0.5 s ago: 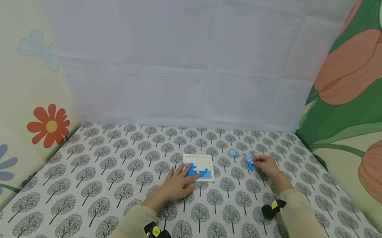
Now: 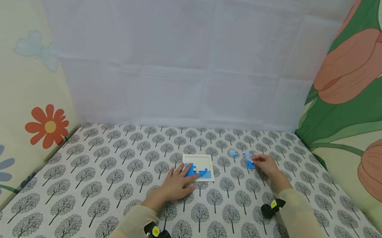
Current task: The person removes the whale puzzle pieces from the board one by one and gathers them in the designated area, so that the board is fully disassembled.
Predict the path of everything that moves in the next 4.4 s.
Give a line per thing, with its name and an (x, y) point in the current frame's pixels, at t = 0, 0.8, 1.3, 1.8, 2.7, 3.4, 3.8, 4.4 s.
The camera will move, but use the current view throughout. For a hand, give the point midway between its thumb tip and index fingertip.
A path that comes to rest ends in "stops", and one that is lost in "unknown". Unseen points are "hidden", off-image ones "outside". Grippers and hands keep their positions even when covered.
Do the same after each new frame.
right hand: (240, 160) (239, 159) (241, 158) (238, 154) (226, 148) (216, 147) (208, 147) (195, 151)

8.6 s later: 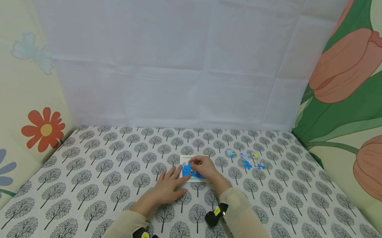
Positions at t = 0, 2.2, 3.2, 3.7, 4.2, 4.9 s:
blue notched edge puzzle piece: (187, 168) (188, 165) (197, 158) (207, 155) (217, 155) (229, 155)
right hand: (178, 163) (179, 160) (188, 153) (198, 150) (208, 150) (220, 152)

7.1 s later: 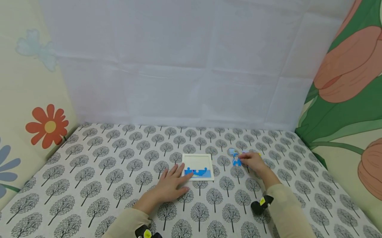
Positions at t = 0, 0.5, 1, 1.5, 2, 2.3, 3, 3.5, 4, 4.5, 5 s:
right hand: (227, 157) (226, 156) (222, 152) (208, 155) (199, 161) (197, 164) (194, 169) (194, 169) (194, 167) stops

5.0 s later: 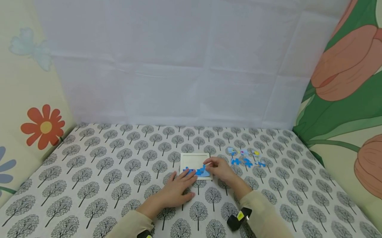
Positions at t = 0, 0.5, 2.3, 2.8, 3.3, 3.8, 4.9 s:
light blue whale-tail corner puzzle piece: (204, 171) (207, 169) (246, 160) (259, 162) (266, 166) (267, 171) (266, 174)
right hand: (192, 165) (195, 162) (234, 153) (247, 155) (254, 159) (255, 164) (252, 167)

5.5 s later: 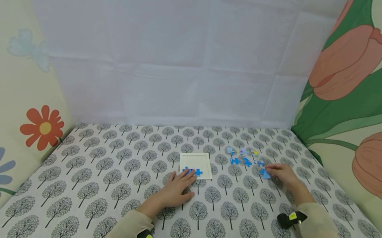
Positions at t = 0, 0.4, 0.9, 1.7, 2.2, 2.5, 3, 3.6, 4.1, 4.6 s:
right hand: (251, 167) (253, 165) (252, 159) (234, 152) (220, 152) (206, 155) (192, 162) (186, 167) stops

